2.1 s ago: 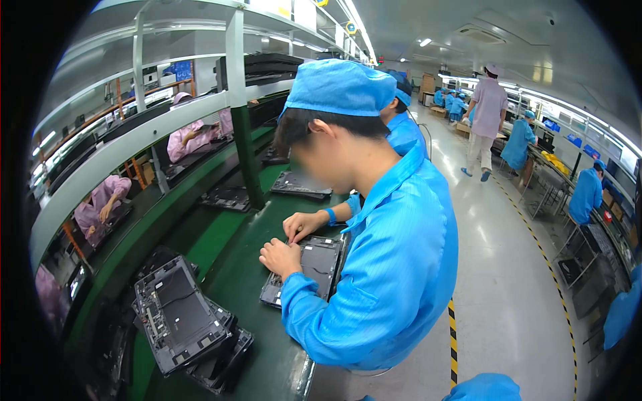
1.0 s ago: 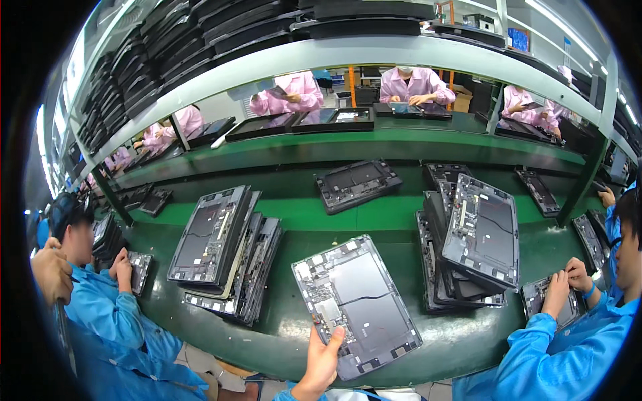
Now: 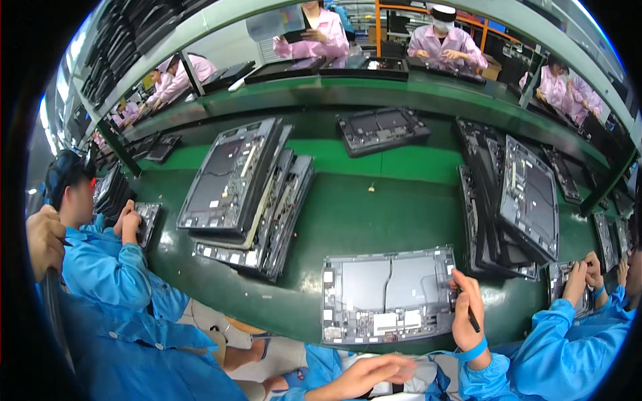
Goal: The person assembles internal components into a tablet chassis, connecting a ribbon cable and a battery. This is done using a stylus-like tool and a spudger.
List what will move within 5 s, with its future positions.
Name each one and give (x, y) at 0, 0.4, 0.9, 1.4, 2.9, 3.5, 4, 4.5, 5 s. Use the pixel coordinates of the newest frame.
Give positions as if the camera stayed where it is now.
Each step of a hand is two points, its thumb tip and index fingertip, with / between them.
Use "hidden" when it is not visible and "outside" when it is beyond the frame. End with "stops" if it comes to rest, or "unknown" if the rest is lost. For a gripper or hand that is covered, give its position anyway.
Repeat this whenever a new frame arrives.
open gray tablet chassis: (389, 297) (378, 290) (380, 289) (381, 288) (382, 288) (381, 289) (377, 284) (380, 289) (381, 290)
black stylus-like spudger: (468, 311) (459, 293) (408, 312) (389, 337) (394, 326) (395, 327) (376, 311) (368, 286) (366, 287)
left hand: (398, 369)/(407, 364) (340, 318)/(349, 302) (350, 299)/(360, 289) (349, 324)/(351, 315) (351, 313)/(354, 304) (317, 344)/(330, 333) (317, 337)/(329, 330) (320, 312)/(320, 299) (321, 316)/(321, 303)
right hand: (463, 291)/(453, 272) (451, 268)/(439, 261) (382, 311)/(378, 297) (370, 329)/(367, 316) (375, 321)/(374, 315) (376, 321)/(376, 315) (364, 319)/(356, 298) (365, 295)/(356, 279) (367, 296)/(355, 279)

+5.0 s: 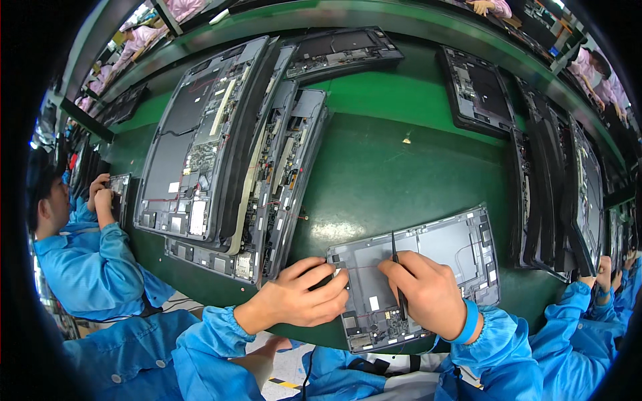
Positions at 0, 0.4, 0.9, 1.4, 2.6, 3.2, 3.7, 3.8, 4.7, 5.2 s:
black stylus-like spudger: (398, 276) (408, 270) (393, 264) (391, 256) (389, 266) (401, 307) (410, 302) (405, 305) (403, 311) (402, 316)
left hand: (339, 306)/(340, 294) (341, 300)/(343, 288) (337, 297)/(344, 287) (337, 296)/(343, 288) (344, 289)/(351, 276) (355, 308)/(366, 277) (352, 321)/(366, 292) stops
right hand: (397, 285)/(385, 267) (394, 271)/(382, 255) (372, 269)/(360, 257) (371, 270)/(364, 261) (373, 273)/(372, 265) (381, 302)/(374, 290) (388, 304)/(384, 296) (384, 310)/(380, 303) (379, 312)/(376, 303) (382, 317)/(380, 310)

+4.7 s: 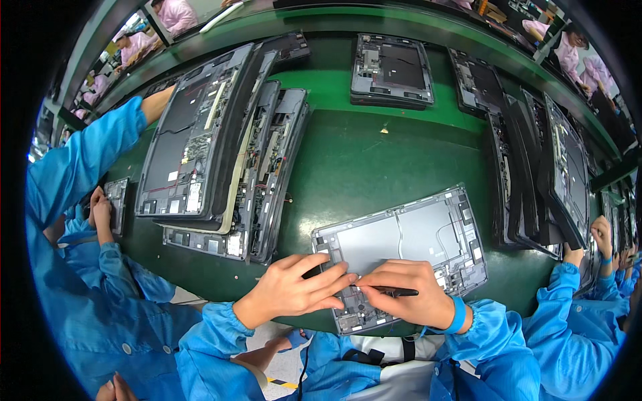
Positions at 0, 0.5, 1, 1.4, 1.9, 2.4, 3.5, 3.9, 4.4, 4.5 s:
open gray tablet chassis: (399, 260) (399, 260) (400, 258) (399, 260) (399, 256) (414, 232) (393, 58) (401, 63) stops
open gray tablet chassis: (392, 70) (392, 70) (392, 70) (392, 70) (392, 70) (392, 70) (392, 70) (387, 27) (358, 46) (378, 16)
black stylus-like spudger: (388, 291) (388, 296) (407, 298) (412, 312) (411, 303) (438, 287) (443, 274) (449, 268) (436, 265) (434, 266)
left hand: (340, 306)/(351, 274) (338, 306)/(350, 276) (343, 320)/(348, 293) (342, 320)/(347, 296) (329, 305)/(315, 261) (354, 263)/(336, 227) (357, 49)/(353, 49) (336, 50)/(318, 47) (305, 61)/(275, 58) (302, 38)/(274, 30)
right hand: (365, 293)/(362, 284) (368, 298)/(366, 291) (387, 296)/(386, 289) (394, 299)/(392, 293) (396, 293)/(393, 288) (413, 283)/(413, 274) (432, 267)/(432, 259) (438, 260)/(439, 252) (425, 258)/(423, 249) (422, 260)/(420, 251)

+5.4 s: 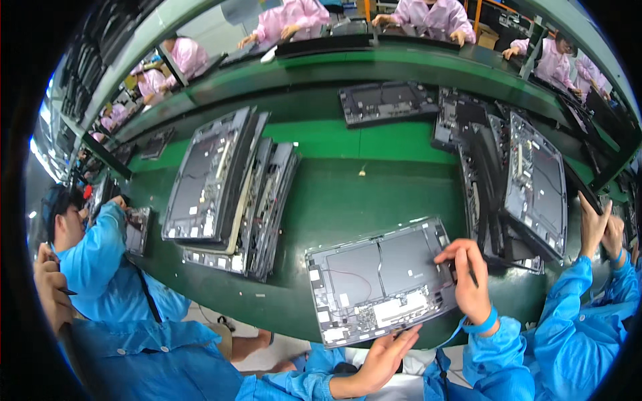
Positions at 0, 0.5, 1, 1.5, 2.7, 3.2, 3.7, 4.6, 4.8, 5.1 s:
black stylus-like spudger: (468, 271) (404, 331) (391, 349) (384, 354) (390, 339) (373, 317) (359, 282) (352, 262) (352, 266) (351, 271)
left hand: (402, 332)/(407, 314) (355, 326)/(350, 316) (357, 323)/(352, 314) (355, 325)/(350, 315) (326, 342)/(333, 335) (326, 337)/(331, 332) (327, 316)/(323, 303) (324, 311)/(319, 298) stops
right hand: (458, 250)/(446, 251) (382, 323)/(379, 309) (378, 330)/(375, 319) (373, 331)/(369, 322) (377, 324)/(376, 316) (361, 311)/(358, 299) (357, 281)/(350, 274) (333, 270)/(323, 259) (336, 280)/(329, 271) (338, 281)/(335, 276)

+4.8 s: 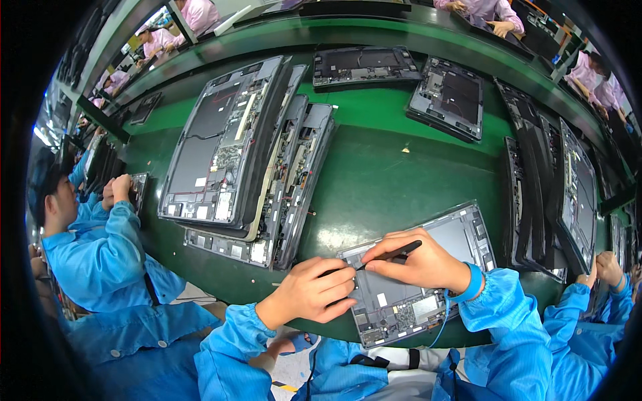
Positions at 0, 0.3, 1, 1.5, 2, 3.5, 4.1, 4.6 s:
open gray tablet chassis: (417, 275) (418, 276) (420, 273) (419, 271) (418, 272) (413, 269) (407, 259) (392, 80)
black stylus-like spudger: (391, 254) (388, 259) (406, 314) (411, 304) (412, 303) (427, 328) (464, 323) (437, 312)
left hand: (351, 300)/(347, 288) (350, 300)/(347, 287) (352, 302)/(363, 280) (355, 315)/(371, 293) (353, 317)/(370, 299) (355, 325)/(367, 302) (377, 293)/(360, 259) (376, 60)/(344, 48)
right hand: (372, 269)/(363, 258) (373, 270)/(369, 264) (386, 307)/(384, 301) (390, 303)/(388, 299) (389, 305)/(387, 301) (410, 313)/(413, 307) (441, 309)/(439, 307) (422, 305)/(422, 305)

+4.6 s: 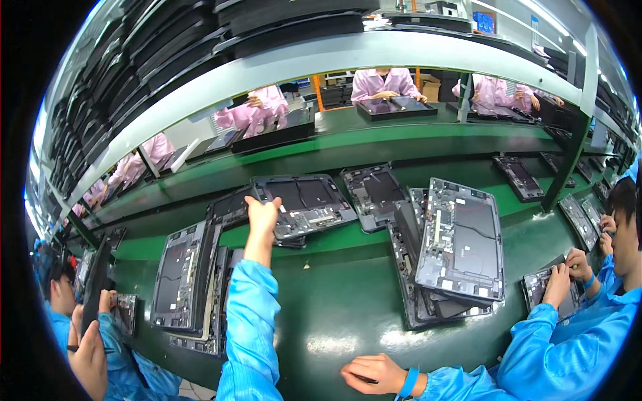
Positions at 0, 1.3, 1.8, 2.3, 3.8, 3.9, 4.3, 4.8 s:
open gray tablet chassis: (304, 205) (352, 205) stops
open gray tablet chassis with foam sheet: (289, 240) (285, 211) (325, 326) (335, 358) (344, 346) stops
black stylus-like spudger: (361, 377) (370, 367) (420, 350) (414, 353) (343, 397) (343, 397) (345, 386) (348, 380)
left hand: (277, 201)/(257, 194) (275, 211)/(260, 216) (166, 362)/(173, 350) outside/(285, 378) (313, 374)/(310, 369) (313, 374)/(309, 369) (310, 367)/(305, 361) (301, 392)/(301, 384)
right hand: (346, 374)/(345, 374) (352, 366)/(348, 361) (404, 337)/(393, 336) (402, 339)/(391, 338) (332, 380)/(324, 371) (332, 380)/(325, 371) (332, 376)/(328, 369) (333, 373)/(330, 367)

